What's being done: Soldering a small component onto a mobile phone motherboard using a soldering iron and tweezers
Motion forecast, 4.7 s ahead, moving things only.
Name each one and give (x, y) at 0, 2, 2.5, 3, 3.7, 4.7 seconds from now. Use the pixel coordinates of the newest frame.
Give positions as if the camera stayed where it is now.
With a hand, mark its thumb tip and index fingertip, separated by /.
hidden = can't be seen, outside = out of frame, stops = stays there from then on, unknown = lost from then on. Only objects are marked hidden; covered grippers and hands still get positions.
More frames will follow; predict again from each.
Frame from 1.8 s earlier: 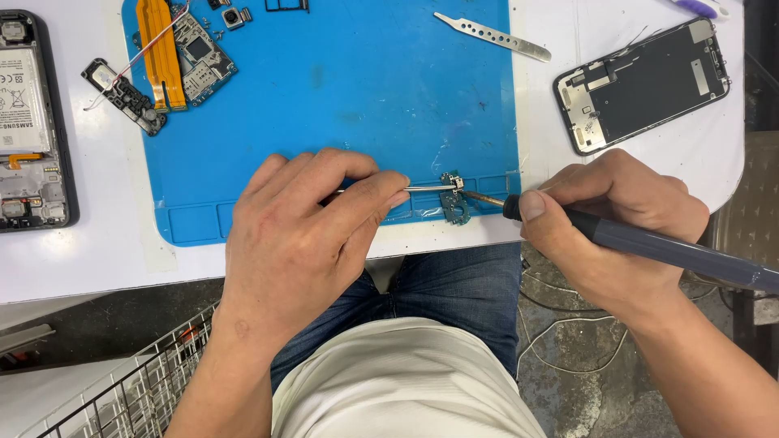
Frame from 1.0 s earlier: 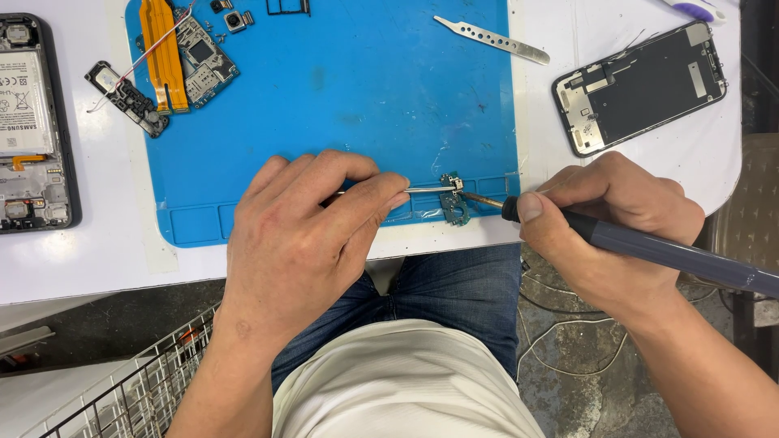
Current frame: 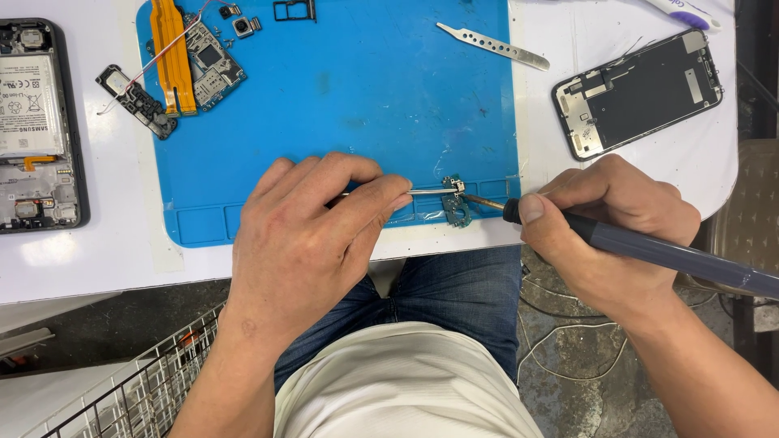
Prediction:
plain metal tweezers: (414, 191) (377, 154) (377, 158) (380, 166) (719, 101) (766, 149)
flux syringe with green label: hidden outside outside outside hidden (503, 190)
left hand: (396, 187)/(402, 190) (356, 172)/(373, 145) (358, 174)/(370, 153) (361, 190)/(368, 169) outside (497, 218)/(514, 169)

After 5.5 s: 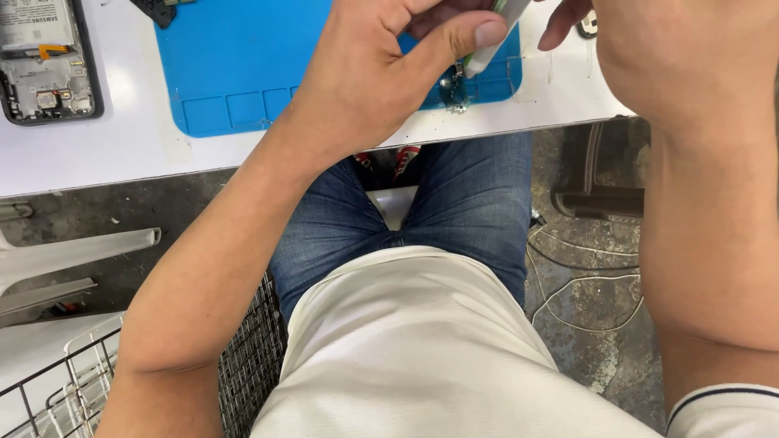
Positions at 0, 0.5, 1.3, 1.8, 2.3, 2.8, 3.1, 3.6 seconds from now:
plain metal tweezers: hidden hidden (628, 48) (625, 76) (637, 77) (651, 76) (657, 80) (648, 77)
flux syringe with green label: (492, 34) (476, 49) (529, 69) (534, 83) stops
left hand: (491, 23)/(489, 35) (476, 28)/(469, 51) (536, 73)/(561, 55) (549, 86)/(559, 74) (553, 91)/(563, 80) (552, 95)/(566, 71) (549, 95)/(566, 72) (545, 96)/(563, 71)

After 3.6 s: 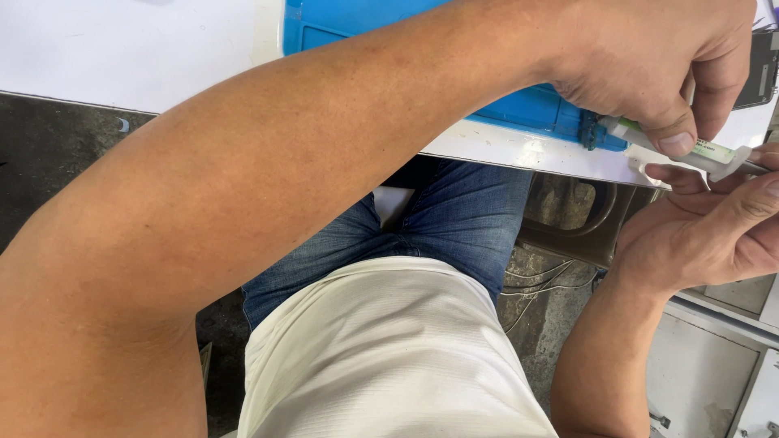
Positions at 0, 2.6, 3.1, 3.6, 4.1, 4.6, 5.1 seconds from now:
grey soldering iron: hidden hidden hidden outside outside outside (772, 190)
plain metal tweezers: (757, 168) outside outside outside (659, 74) stops
flux syringe with green label: (678, 145) outside stops
left hand: (675, 157)/(703, 140) outside outside unknown
right hand: outside/(761, 160) outside unknown

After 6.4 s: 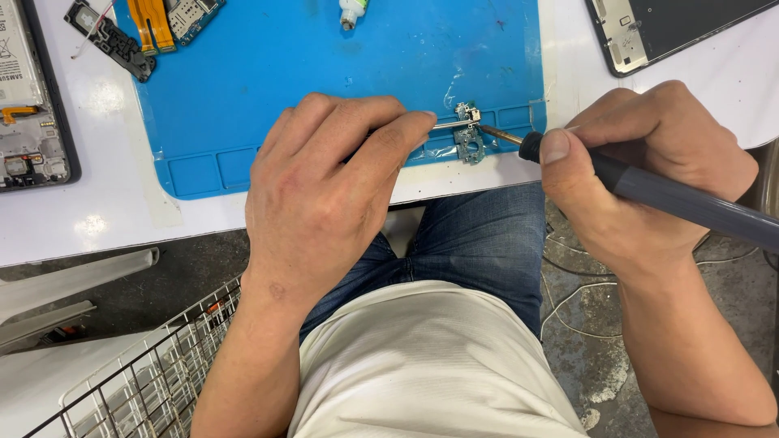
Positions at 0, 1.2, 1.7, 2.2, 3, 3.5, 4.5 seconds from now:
grey soldering iron: (660, 193) (662, 192) (660, 192) (666, 190) hidden hidden outside
left hand: (401, 119)/(423, 122) (401, 116)/(423, 122) (399, 118)/(422, 123) (395, 117)/(423, 123) (409, 121)/(425, 124) (402, 119)/(425, 124) (422, 132)/(434, 112)
right hand: (551, 128)/(573, 142) (554, 127)/(575, 140) (551, 128)/(574, 142) (558, 127)/(582, 137) (554, 122)/(583, 142) (555, 121)/(580, 144) outside/(753, 73)

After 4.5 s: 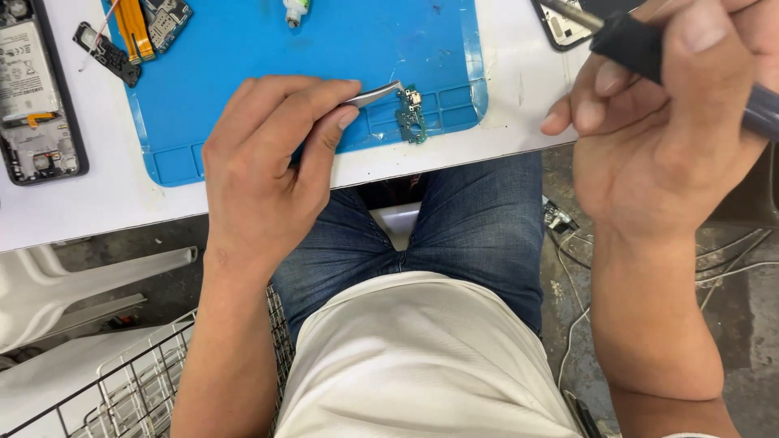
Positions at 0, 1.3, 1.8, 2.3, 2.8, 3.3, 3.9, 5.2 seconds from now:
grey soldering iron: (742, 102) outside outside outside outside (747, 70) (626, 118) (666, 89)
plain metal tweezers: (360, 100) (350, 97) (381, 75) (389, 71) (402, 68) (349, 122) (392, 136) (323, 101)
small green circuit board: (410, 116) (410, 116) (417, 119) (419, 120) (422, 116) (418, 116) (423, 130) (399, 109)
left hand: (345, 108)/(354, 88) (359, 104)/(362, 84) (371, 63)/(400, 64) (371, 52)/(407, 65) (386, 55)/(409, 63) (359, 129)/(388, 97) (363, 100)/(389, 107) (320, 109)/(327, 78)
right hand: (700, 19)/(664, 25) (761, 17)/(693, 26) outside/(700, 21) (751, 7)/(700, 18) (740, 5)/(693, 21) outside/(646, 15) (528, 64)/(535, 52) (576, 43)/(580, 29)

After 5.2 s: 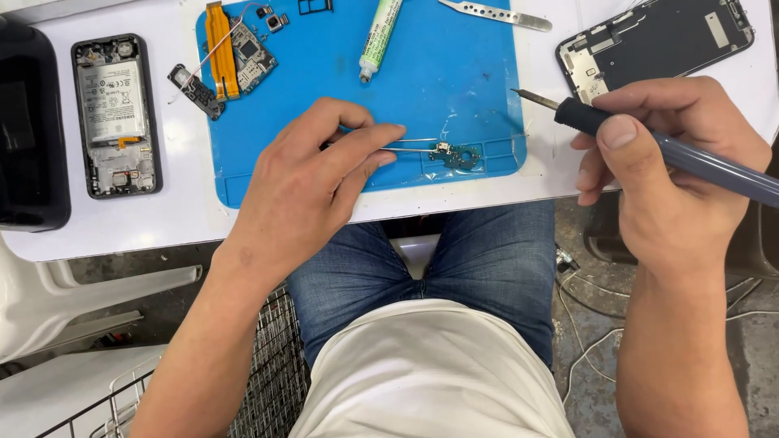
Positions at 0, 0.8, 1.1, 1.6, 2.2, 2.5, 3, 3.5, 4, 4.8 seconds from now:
grey soldering iron: (682, 156) (674, 157) (658, 156) (630, 167) (604, 188) (617, 189) (635, 186) (616, 194) (562, 210) (549, 216)
plain metal tweezers: (392, 145) (384, 132) (362, 127) (391, 147) (377, 138) (389, 115) (388, 120) (383, 133) (384, 133) (391, 124)
small green circuit board: (455, 156) (428, 119) (423, 119) (418, 115) (423, 120) (430, 119) stops
left hand: (387, 151)/(398, 127) (381, 148)/(378, 127) (357, 141)/(356, 122) (373, 152)/(381, 151) (369, 142)/(368, 130) (380, 123)/(382, 111) (378, 128)/(384, 112) (369, 138)/(378, 125) (368, 135)/(378, 124) (370, 130)/(384, 122)
right hand: (609, 116)/(608, 103) (608, 123)/(609, 107) (586, 124)/(599, 102) (550, 131)/(575, 122) (508, 135)/(547, 131) (525, 136)/(555, 129) (531, 134)/(576, 131) (513, 134)/(546, 139) (473, 149)/(504, 155) (472, 170)/(506, 158)

